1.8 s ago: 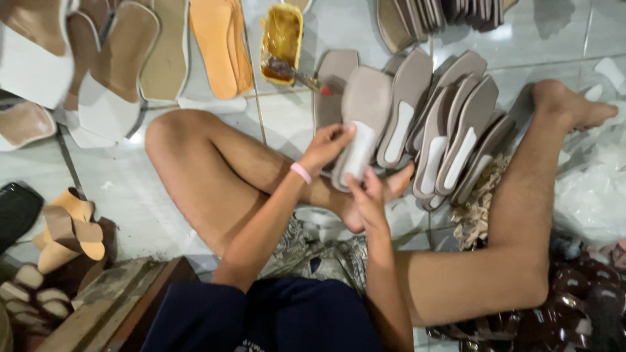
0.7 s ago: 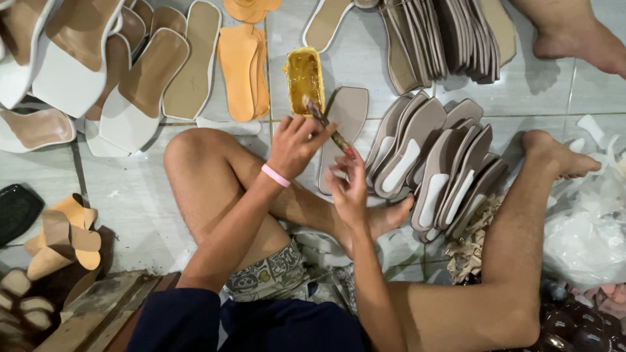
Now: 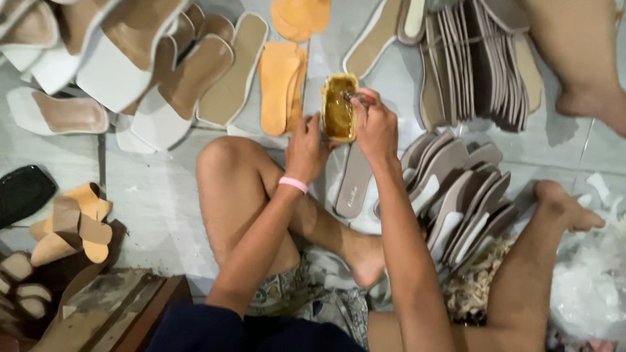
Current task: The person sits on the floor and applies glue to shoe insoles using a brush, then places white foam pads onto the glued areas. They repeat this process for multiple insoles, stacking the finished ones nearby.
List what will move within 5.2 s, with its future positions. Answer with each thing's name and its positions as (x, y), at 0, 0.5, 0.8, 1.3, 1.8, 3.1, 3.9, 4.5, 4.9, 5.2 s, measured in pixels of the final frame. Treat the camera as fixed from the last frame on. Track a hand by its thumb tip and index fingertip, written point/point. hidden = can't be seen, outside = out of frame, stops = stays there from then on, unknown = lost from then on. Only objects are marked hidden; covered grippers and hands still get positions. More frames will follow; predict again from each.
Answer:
glue brush with red-tipped handle: (360, 98) (355, 90) (380, 87) (438, 125) (417, 180) (382, 105) (391, 172) (373, 170) (361, 195) (357, 217)
left hand: (338, 146)/(319, 112) (327, 143)/(319, 112) (325, 143)/(318, 112) (320, 135)/(308, 110) (329, 150)/(322, 138) (323, 133)/(312, 117) (339, 186)/(353, 141) stops
right hand: (356, 98)/(360, 90) (351, 91)/(354, 85) (383, 82)/(378, 79) (461, 129)/(447, 119) (431, 182)/(423, 173) (379, 104)/(383, 99) (394, 175)/(393, 167) (371, 175)/(378, 165) (363, 200)/(364, 187) (364, 224)/(359, 210)

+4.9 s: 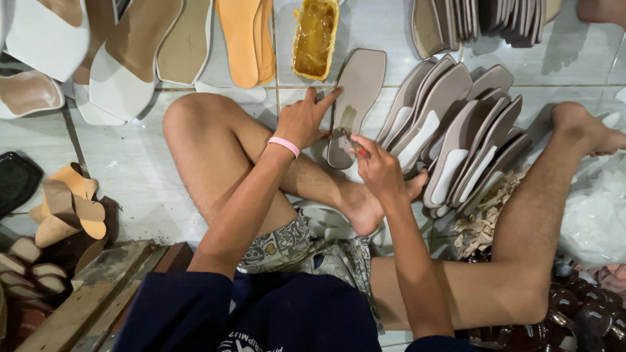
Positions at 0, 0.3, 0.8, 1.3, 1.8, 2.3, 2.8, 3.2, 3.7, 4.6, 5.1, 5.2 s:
glue brush with red-tipped handle: (354, 146) (353, 170) (355, 146) (362, 118) (364, 131) (357, 173) (355, 168) (357, 152) (368, 105) (367, 112) (368, 117) (365, 135)
right hand: (356, 151)/(356, 137) (360, 177)/(353, 162) (358, 152)/(361, 141) (367, 123)/(364, 108) (371, 137)/(368, 125) (366, 182)/(359, 165) (358, 171)/(354, 158) (360, 161)/(355, 145) (366, 107)/(372, 99) (369, 116)/(368, 106) (366, 122)/(370, 110) (361, 135)/(363, 124)

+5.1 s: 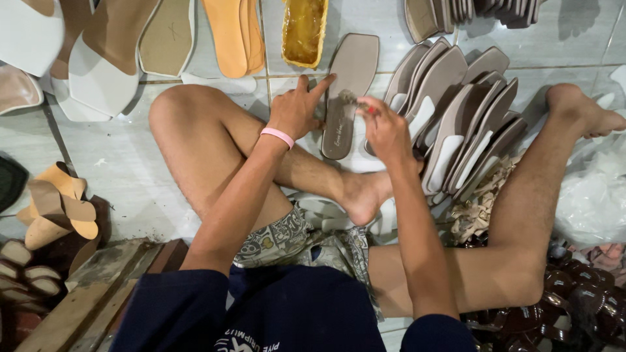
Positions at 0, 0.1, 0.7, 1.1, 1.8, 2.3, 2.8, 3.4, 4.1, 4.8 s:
glue brush with red-tipped handle: (361, 106) (359, 124) (355, 93) (370, 89) (363, 117) (359, 151) (351, 45) (327, 47) stops
white foam pad: hidden hidden hidden hidden hidden hidden hidden hidden (322, 216) (372, 176)
left hand: (321, 126)/(333, 74) (323, 125)/(333, 74) (323, 126)/(334, 72) (322, 129)/(333, 74) (323, 126)/(334, 72) (323, 127)/(334, 72) (328, 121)/(331, 71) (322, 118)/(322, 79) (314, 119)/(312, 98) (347, 163)/(357, 142)
right hand: (360, 111)/(363, 99) (355, 125)/(357, 113) (352, 97)/(356, 86) (367, 92)/(372, 83) (362, 119)/(361, 107) (362, 157)/(358, 145) (387, 39)/(373, 30) (371, 94)/(380, 82) (327, 221)/(325, 213) (379, 183)/(380, 169)

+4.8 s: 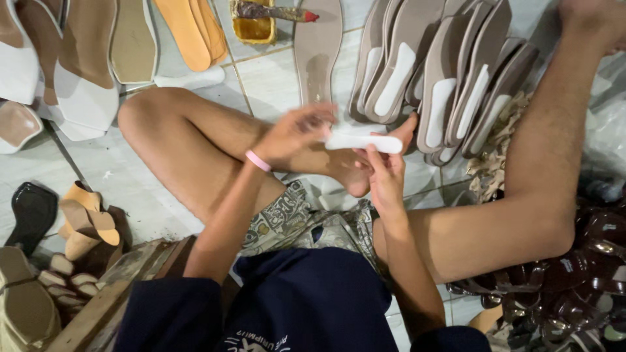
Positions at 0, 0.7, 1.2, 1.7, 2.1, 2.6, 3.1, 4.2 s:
white foam pad: (364, 143) (328, 189) (330, 188) hidden hidden hidden hidden hidden
white foam pad: hidden (405, 181) (397, 189) (362, 185) (345, 164) (333, 149) (327, 144) (305, 136)
left hand: (329, 132)/(337, 108) (324, 197)/(323, 182) (336, 171)/(332, 152) (359, 164)/(368, 153) (342, 153)/(346, 137) (335, 141)/(332, 120) (329, 137)/(328, 118) (296, 126)/(294, 110)
right hand: (374, 148)/(373, 134) (393, 200)/(408, 195) (395, 189)/(387, 190) (359, 186)/(355, 184) (344, 185)/(345, 181) (362, 187)/(362, 185) (360, 201)/(367, 182) (378, 152)/(376, 150)

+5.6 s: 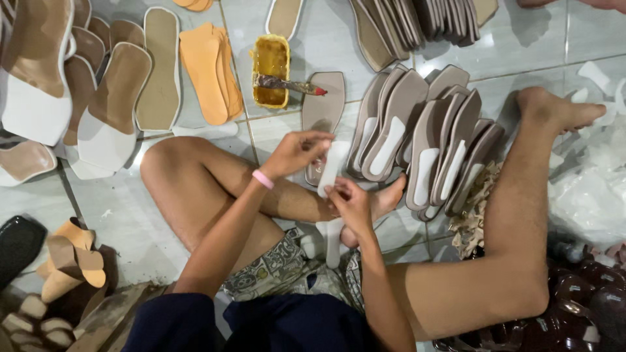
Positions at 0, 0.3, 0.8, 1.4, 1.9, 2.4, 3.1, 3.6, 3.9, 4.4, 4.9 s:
white foam pad: (333, 168) (329, 150) (323, 150) stops
left hand: (327, 148)/(333, 139) (329, 136)/(331, 120) (326, 134)/(326, 121) (325, 137)/(326, 123) (322, 137)/(322, 124) (318, 134)/(315, 120) (316, 138)/(313, 122) (318, 145)/(312, 121) (302, 144)/(305, 123) (305, 154)/(307, 130) (305, 155)/(309, 131)
right hand: (328, 191)/(330, 182) (330, 169)/(332, 164) (327, 174)/(331, 163) (324, 176)/(331, 163) (322, 177)/(332, 160) (322, 177)/(330, 161) (323, 177)/(331, 160) (329, 178)/(335, 162) (327, 180)/(330, 158) stops

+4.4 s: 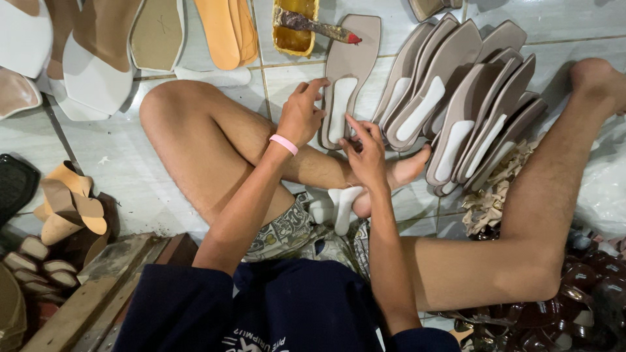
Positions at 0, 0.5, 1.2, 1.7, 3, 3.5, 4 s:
left hand: (321, 111)/(326, 83) (321, 112)/(330, 84) (322, 112)/(330, 85) (328, 117)/(336, 84) (338, 122)/(347, 86) (335, 124)/(345, 84) (332, 127)/(344, 93)
right hand: (339, 142)/(348, 115) (337, 142)/(346, 114) (338, 141)/(348, 112) (336, 140)/(346, 111) (336, 138)/(357, 109) (344, 133)/(360, 108) (337, 135)/(349, 106)

